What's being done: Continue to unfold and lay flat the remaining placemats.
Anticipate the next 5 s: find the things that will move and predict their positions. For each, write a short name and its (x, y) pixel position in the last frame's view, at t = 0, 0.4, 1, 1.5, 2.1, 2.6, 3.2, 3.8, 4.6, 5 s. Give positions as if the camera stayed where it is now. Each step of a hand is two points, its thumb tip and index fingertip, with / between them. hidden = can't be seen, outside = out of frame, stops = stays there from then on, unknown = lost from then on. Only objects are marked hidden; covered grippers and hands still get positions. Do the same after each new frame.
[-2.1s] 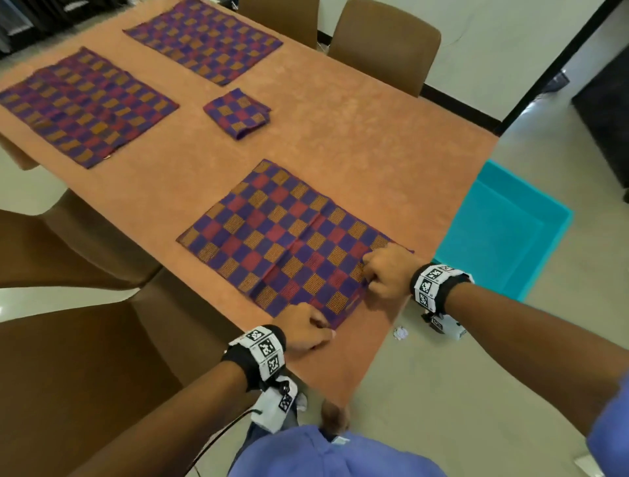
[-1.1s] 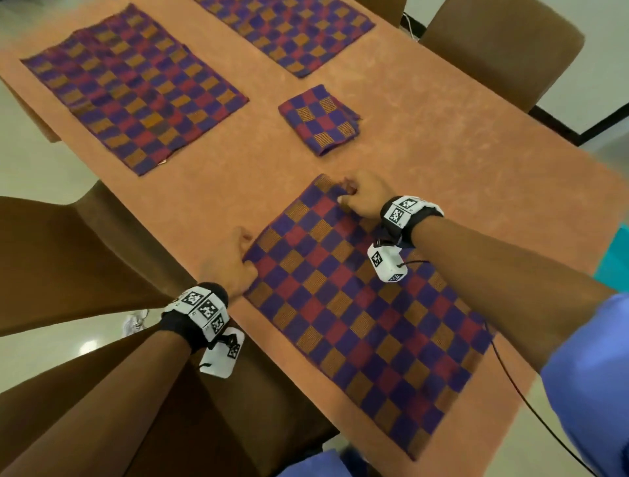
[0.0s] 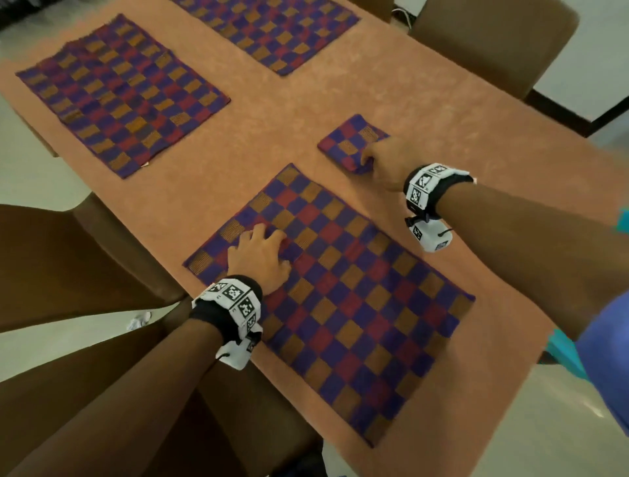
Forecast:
purple checkered placemat: (354, 144) (523, 231) outside (567, 174) (545, 155) (562, 147) (547, 91) (427, 98) (417, 104) (468, 109)
left hand: (289, 260)/(283, 233) (520, 270)/(487, 220) outside (561, 153)/(558, 125) (526, 138)/(528, 127) (564, 108)/(566, 91) outside (360, 131)/(355, 102) (411, 147)/(409, 152) (480, 165)/(471, 175)
right hand: (375, 166)/(363, 163) (548, 210)/(525, 200) outside (627, 105)/(585, 110) (575, 90)/(548, 94) (616, 70)/(582, 74) (613, 9)/(592, 18) (431, 141)/(412, 131) (465, 110)/(451, 117) (526, 123)/(507, 129)

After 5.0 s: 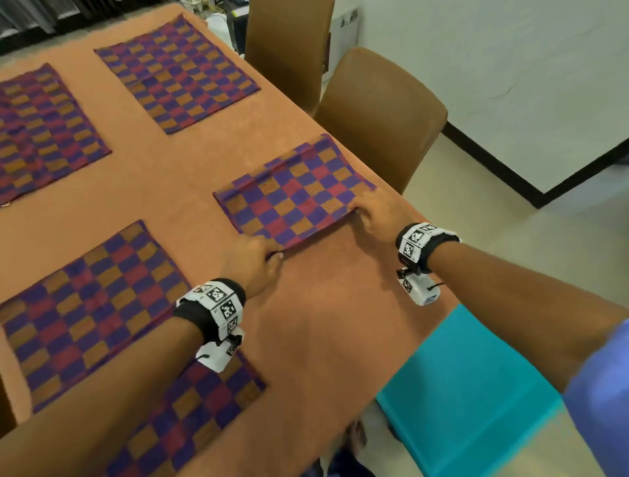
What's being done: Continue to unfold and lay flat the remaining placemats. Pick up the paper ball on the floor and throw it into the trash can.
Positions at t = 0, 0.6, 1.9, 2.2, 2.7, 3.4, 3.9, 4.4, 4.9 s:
purple checkered placemat: (295, 194) (342, 255) (348, 272) (352, 277) (349, 271) (321, 240) (315, 226) stops
left hand: (278, 254)/(279, 260) (323, 291)/(314, 282) (280, 249)/(272, 228) (287, 244)/(273, 244) (275, 231)/(279, 228) (225, 177)/(224, 172) (287, 243)/(292, 220) (356, 378)/(360, 339) outside
right hand: (360, 212)/(348, 214) (425, 276)/(412, 275) (325, 214)/(308, 209) (338, 232)/(330, 227) (322, 212)/(319, 208) (303, 145)/(298, 133) (344, 225)/(345, 200) (409, 317)/(414, 290) outside

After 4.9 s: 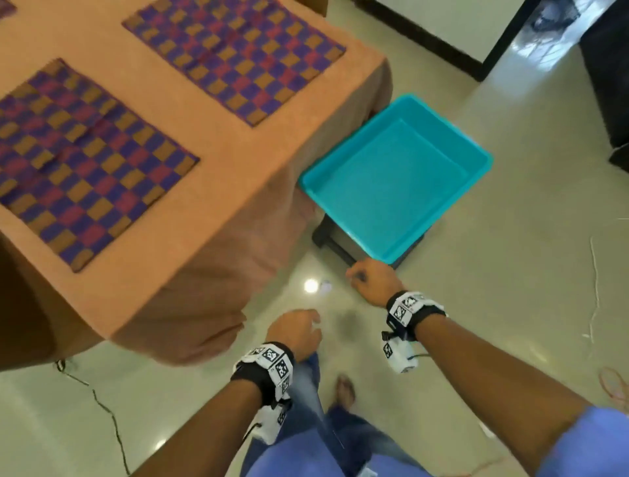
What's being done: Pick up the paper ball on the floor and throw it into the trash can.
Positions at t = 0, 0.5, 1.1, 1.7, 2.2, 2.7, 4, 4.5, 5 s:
crumpled paper ball: (326, 287) (326, 287) (322, 292) (320, 334) (298, 377) (169, 441) hidden hidden hidden
crumpled paper ball: hidden (217, 351) (217, 351) (231, 383) (248, 420) outside outside outside hidden
crumpled paper ball: hidden hidden hidden hidden (110, 342) (110, 342) (101, 339) (154, 342) (150, 339)
crumpled paper ball: hidden hidden hidden hidden hidden (30, 274) (30, 274) (30, 274) (38, 285)
left hand: (319, 329)/(321, 325) (281, 402)/(284, 404) (261, 341)/(250, 329) (248, 360)/(245, 354) (257, 409)/(255, 417) outside outside outside (30, 291)/(35, 284)
right hand: (350, 277)/(347, 277) (331, 375)/(328, 375) (316, 301)/(318, 285) (318, 337)/(319, 337) (290, 379)/(302, 385) (165, 440)/(178, 445) outside (72, 332)/(90, 318) (79, 331)/(82, 328)

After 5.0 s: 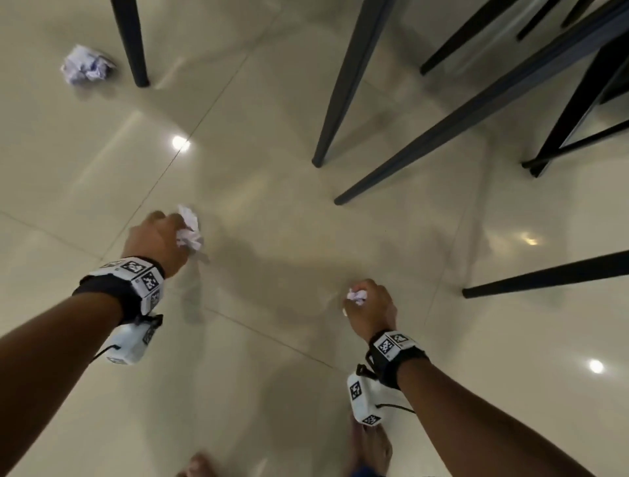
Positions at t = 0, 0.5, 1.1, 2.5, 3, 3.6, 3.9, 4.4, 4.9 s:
crumpled paper ball: (357, 296) (226, 288) (87, 142) hidden hidden hidden hidden hidden hidden
crumpled paper ball: (189, 229) outside hidden hidden hidden outside outside outside outside
crumpled paper ball: (86, 66) (86, 66) (86, 66) outside outside outside outside hidden hidden
left hand: (188, 246)/(183, 228) outside unknown
right hand: (348, 301)/(351, 292) (75, 342)/(102, 309) outside outside outside outside outside outside outside

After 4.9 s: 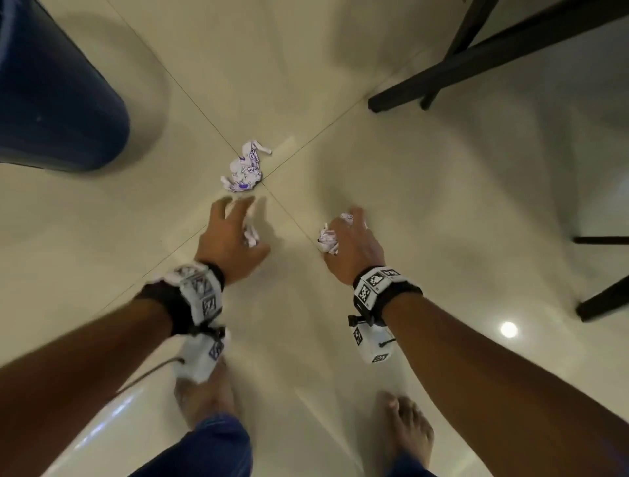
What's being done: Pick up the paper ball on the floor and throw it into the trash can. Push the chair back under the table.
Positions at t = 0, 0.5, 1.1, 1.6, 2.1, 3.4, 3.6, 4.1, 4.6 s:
crumpled paper ball: (347, 219) (348, 277) outside outside hidden hidden hidden hidden hidden
crumpled paper ball: (245, 167) (249, 221) outside outside outside hidden hidden hidden hidden
left hand: (269, 248)/(254, 200) (251, 232)/(253, 224) outside outside outside unknown
right hand: (330, 255)/(333, 236) (336, 288)/(342, 278) outside outside outside unknown

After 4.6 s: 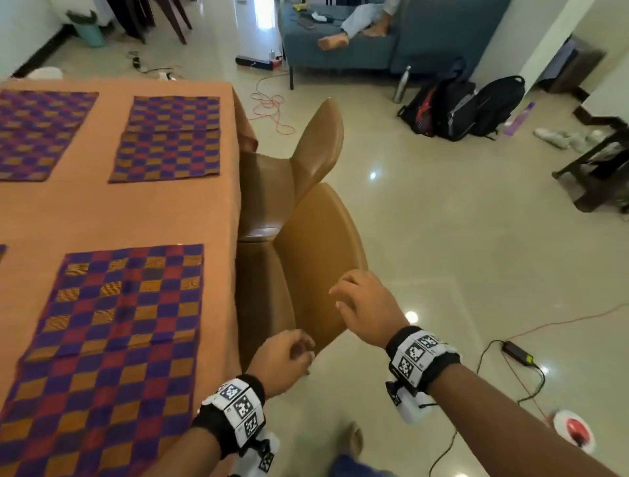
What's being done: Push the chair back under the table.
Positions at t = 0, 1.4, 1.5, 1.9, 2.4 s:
brown chair: (295, 162) (296, 152) (294, 145) (289, 144) (289, 144)
left hand: (311, 358)/(314, 353) (338, 104)/(332, 100) (330, 95)/(322, 94) (283, 78)/(277, 82) (220, 88)/(206, 94)
right hand: (341, 304)/(333, 297) (325, 97)/(321, 101) (318, 92)/(315, 97) (284, 67)/(282, 73) (209, 72)/(203, 76)

